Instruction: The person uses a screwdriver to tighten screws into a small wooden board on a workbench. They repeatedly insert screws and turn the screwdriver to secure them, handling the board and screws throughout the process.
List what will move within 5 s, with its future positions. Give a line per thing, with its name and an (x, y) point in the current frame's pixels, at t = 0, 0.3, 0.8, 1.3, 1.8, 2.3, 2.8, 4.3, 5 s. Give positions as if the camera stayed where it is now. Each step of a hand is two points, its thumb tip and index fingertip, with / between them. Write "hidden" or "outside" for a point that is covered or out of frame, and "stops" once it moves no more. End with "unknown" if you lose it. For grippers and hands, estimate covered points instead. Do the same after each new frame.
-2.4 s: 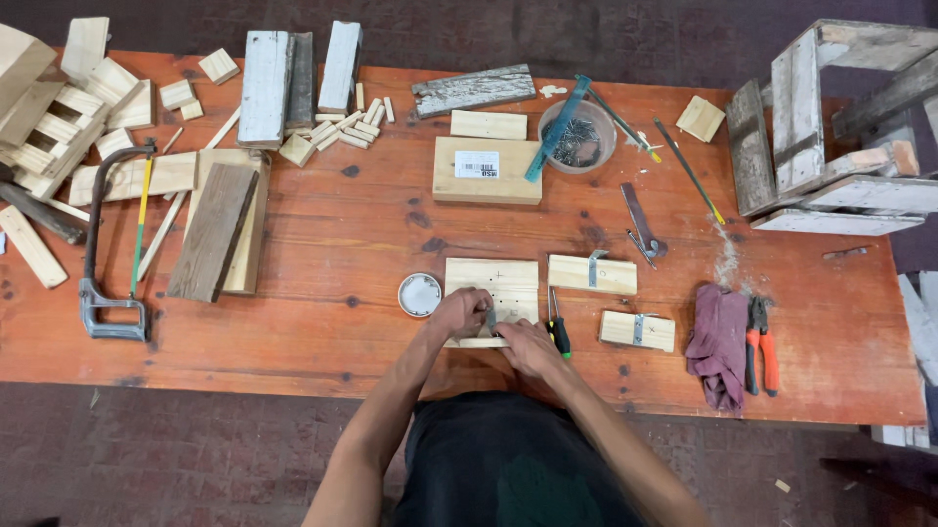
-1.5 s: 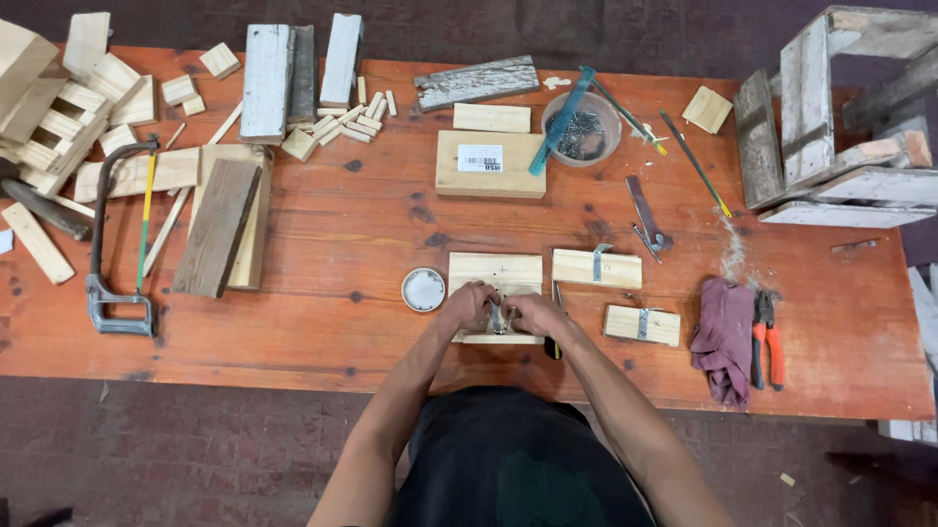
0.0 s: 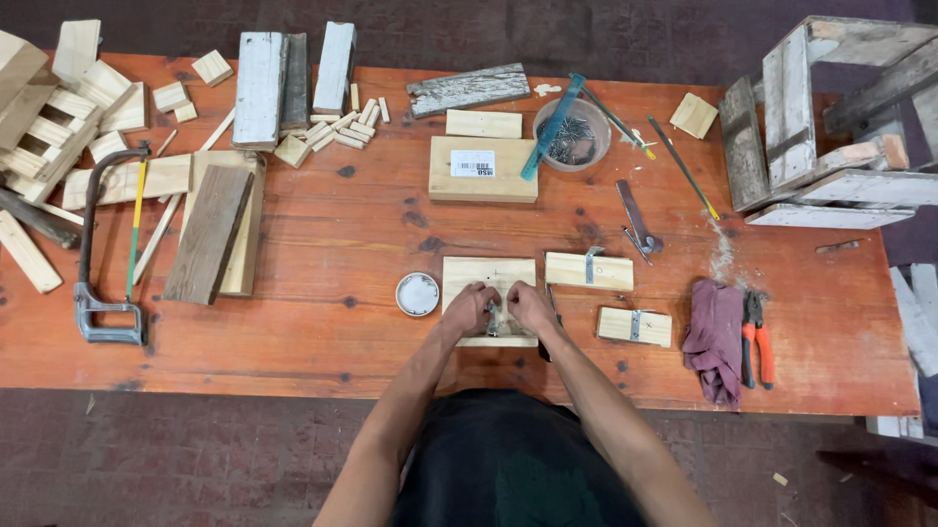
black and yellow screwdriver: (548, 300) (548, 300) (548, 300) (548, 300) (548, 300) (548, 300) (548, 300) (526, 286) (499, 294)
right hand: (507, 304)/(509, 300) (500, 304)/(498, 301) (499, 308)/(494, 303) (497, 318)/(495, 317) (498, 307)/(494, 306) (493, 307)/(489, 306) (487, 305)/(493, 305) (535, 300)/(532, 284) (507, 302)/(503, 294)

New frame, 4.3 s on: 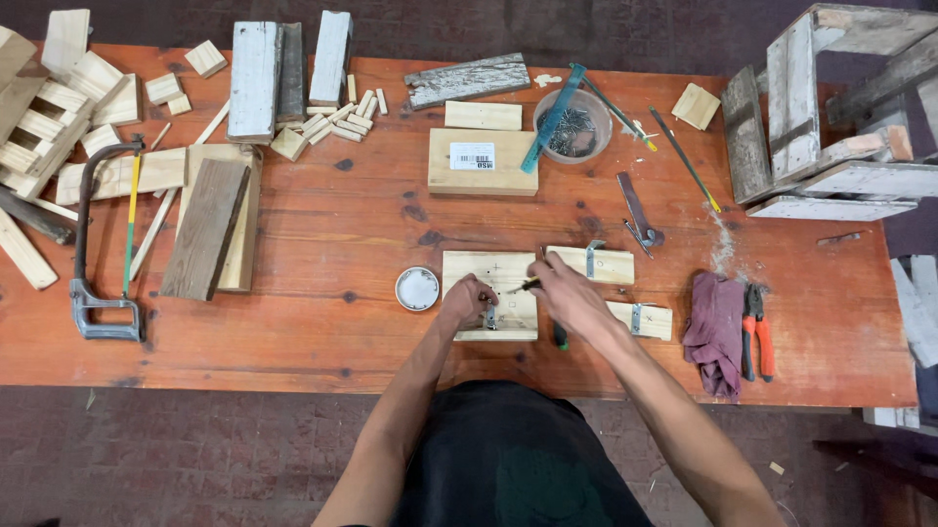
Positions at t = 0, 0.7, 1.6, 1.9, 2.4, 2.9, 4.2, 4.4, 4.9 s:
black and yellow screwdriver: (525, 285) (499, 287) (489, 293) (490, 295) (490, 294) (489, 291) (498, 281) (499, 287) (492, 283)
left hand: (492, 306)/(497, 301) (491, 307)/(494, 299) (491, 306)/(489, 302) (490, 302)/(485, 296) (491, 302)/(487, 295) (481, 301)/(483, 285) (510, 287)/(511, 272) (509, 294)/(500, 285) (482, 284)/(486, 280)
right hand: (534, 294)/(531, 278) (506, 296)/(502, 288) (482, 301)/(492, 283) (493, 296)/(499, 289) (489, 291)/(503, 285) (483, 287)/(505, 285) (496, 294)/(497, 291) (494, 303)/(494, 298) (513, 314)/(502, 297)

